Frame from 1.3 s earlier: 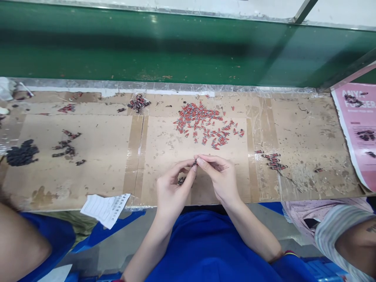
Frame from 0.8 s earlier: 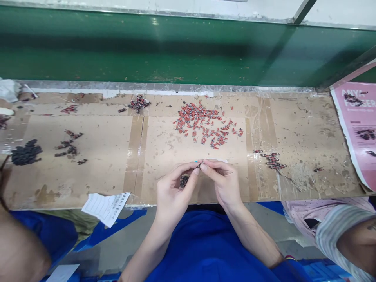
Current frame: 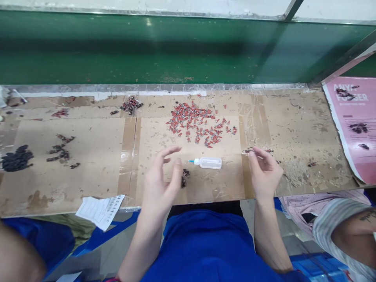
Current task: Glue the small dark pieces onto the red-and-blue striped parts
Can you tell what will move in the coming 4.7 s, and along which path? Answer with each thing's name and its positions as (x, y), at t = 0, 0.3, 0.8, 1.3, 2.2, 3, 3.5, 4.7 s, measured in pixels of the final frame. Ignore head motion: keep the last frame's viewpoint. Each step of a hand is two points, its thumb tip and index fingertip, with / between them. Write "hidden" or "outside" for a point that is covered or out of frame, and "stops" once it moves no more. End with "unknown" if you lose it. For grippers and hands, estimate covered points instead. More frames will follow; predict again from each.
clear glue bottle with blue tip: (209, 163) (209, 163) (215, 165) (211, 162) (209, 162) (210, 163) (218, 163) (215, 164)
small dark piece: hidden hidden (186, 165) (187, 165) (187, 165) (187, 165) (183, 163) (190, 156)
left hand: (180, 161)/(180, 148) (184, 171)/(182, 172) (182, 168)/(187, 166) (184, 165)/(187, 165) (184, 166)/(187, 166) (184, 165)/(187, 166) (178, 164)/(182, 165) (189, 160)/(189, 158)
right hand: (251, 153)/(250, 148) (216, 164)/(218, 151) (204, 169)/(207, 160) (201, 160)/(203, 164) (200, 159)/(202, 165) (200, 163)/(203, 161) (216, 148)/(213, 147) (201, 149)/(198, 149)

